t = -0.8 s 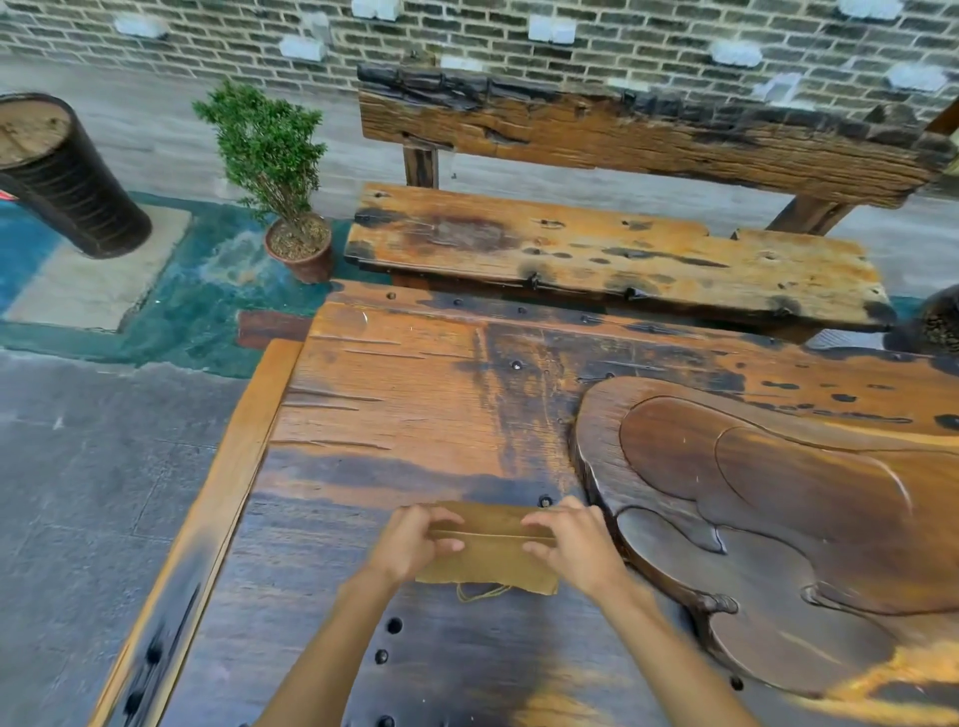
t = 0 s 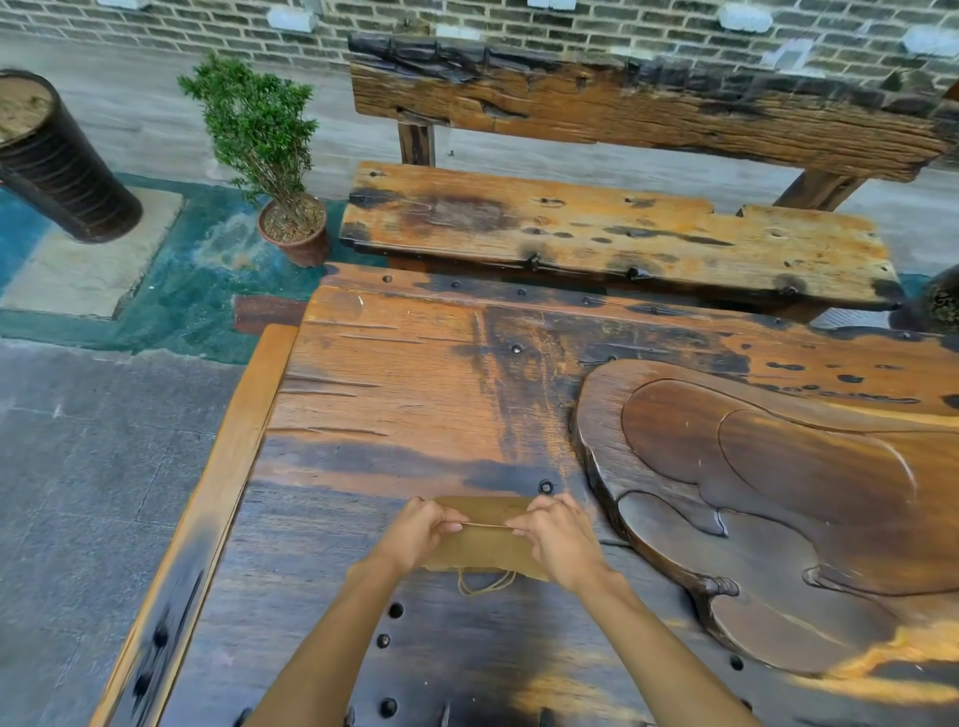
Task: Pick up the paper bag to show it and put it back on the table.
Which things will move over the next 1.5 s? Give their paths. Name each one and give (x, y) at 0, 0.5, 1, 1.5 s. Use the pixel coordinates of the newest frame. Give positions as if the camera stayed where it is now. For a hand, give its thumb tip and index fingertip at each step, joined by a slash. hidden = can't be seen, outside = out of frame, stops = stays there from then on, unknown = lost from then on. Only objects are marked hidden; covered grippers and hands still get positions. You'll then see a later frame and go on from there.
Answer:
brown paper bag: (484, 540) (489, 548) (491, 547) (493, 562)
left hand: (452, 527)/(461, 524) (452, 530)/(450, 526) (443, 532)/(441, 524) (430, 534)/(442, 527)
right hand: (519, 525)/(501, 519) (524, 536)/(554, 548) (545, 532)/(551, 528) (566, 543)/(558, 534)

